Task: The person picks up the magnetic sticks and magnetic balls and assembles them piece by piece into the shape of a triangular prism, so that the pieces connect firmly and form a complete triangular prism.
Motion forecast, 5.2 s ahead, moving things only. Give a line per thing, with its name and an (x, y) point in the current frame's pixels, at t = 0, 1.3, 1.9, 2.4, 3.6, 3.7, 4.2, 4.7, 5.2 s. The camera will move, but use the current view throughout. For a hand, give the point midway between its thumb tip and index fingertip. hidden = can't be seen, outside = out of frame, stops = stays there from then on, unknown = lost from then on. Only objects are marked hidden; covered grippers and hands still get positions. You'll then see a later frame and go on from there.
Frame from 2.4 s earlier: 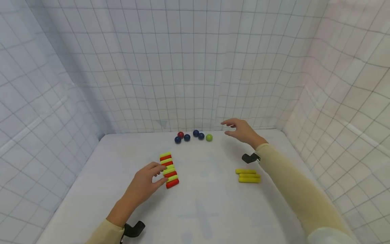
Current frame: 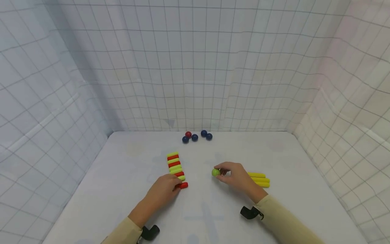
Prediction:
short red magnetic stick: (182, 186) (200, 175) (204, 176) (204, 172) (208, 168) stops
short lime-green magnetic stick: (181, 178) hidden hidden hidden (182, 181) (182, 181) (195, 175) (204, 177) (205, 177)
left hand: (176, 187) (193, 176) (196, 176) (190, 170) (177, 183) (177, 182) (189, 176) (198, 177) (199, 177)

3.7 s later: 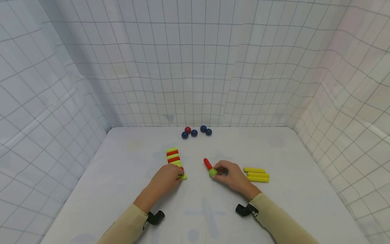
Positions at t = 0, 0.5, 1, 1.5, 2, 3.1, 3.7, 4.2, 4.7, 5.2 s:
short lime-green magnetic stick: (182, 178) (194, 172) (203, 174) stops
dark blue magnetic ball: (185, 135) (185, 135) (185, 135) (185, 135) (185, 135) (185, 136) (186, 138) (197, 141) (200, 153) (203, 157)
left hand: (177, 178) (189, 172) (198, 174) (199, 173) (184, 150) (180, 134) (183, 137) (192, 141) (195, 152) (197, 156)

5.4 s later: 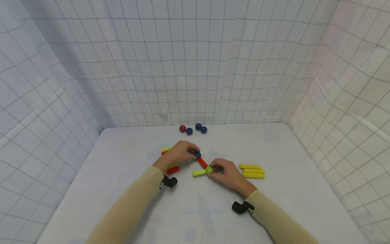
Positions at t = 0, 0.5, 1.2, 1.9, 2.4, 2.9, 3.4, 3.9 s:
dark blue magnetic ball: (189, 131) (189, 131) (189, 132) (190, 133) (186, 140) (187, 167) (188, 171) (188, 172)
left hand: (192, 155) (185, 137) (185, 131) (184, 132) (180, 140) (181, 168) (182, 171) (182, 172)

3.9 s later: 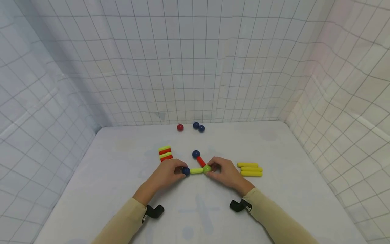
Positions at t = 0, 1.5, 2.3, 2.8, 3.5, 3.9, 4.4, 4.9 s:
short lime-green magnetic stick: (165, 148) (165, 147) (174, 146) (187, 157) (191, 160) stops
left hand: (180, 172) (158, 146) (168, 146) (180, 156) (185, 159) stops

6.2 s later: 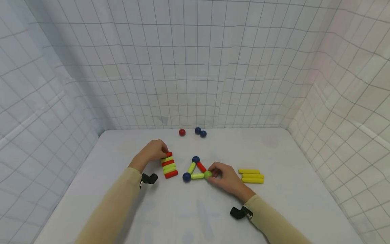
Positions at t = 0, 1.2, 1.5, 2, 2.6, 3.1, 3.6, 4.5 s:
short red magnetic stick: (168, 155) (195, 153) stops
short lime-green magnetic stick: (168, 159) (168, 159) (168, 159) (168, 159) (168, 159) (168, 159) (166, 159) (179, 150)
left hand: (162, 153) (190, 153) (192, 154) (190, 153) (162, 156) (162, 159) (160, 160) (174, 150)

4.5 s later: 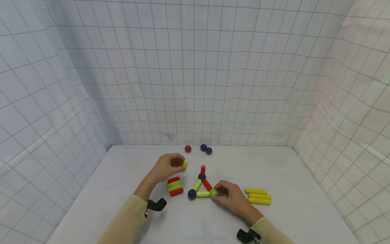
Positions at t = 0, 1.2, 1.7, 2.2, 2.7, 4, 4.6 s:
short lime-green magnetic stick: (185, 165) (214, 186) stops
short red magnetic stick: (174, 180) (174, 180) (174, 180) (174, 180) (174, 180) (174, 176) (183, 170)
left hand: (180, 166) (209, 187) (209, 186) (189, 165) (166, 166) (168, 175) (177, 170)

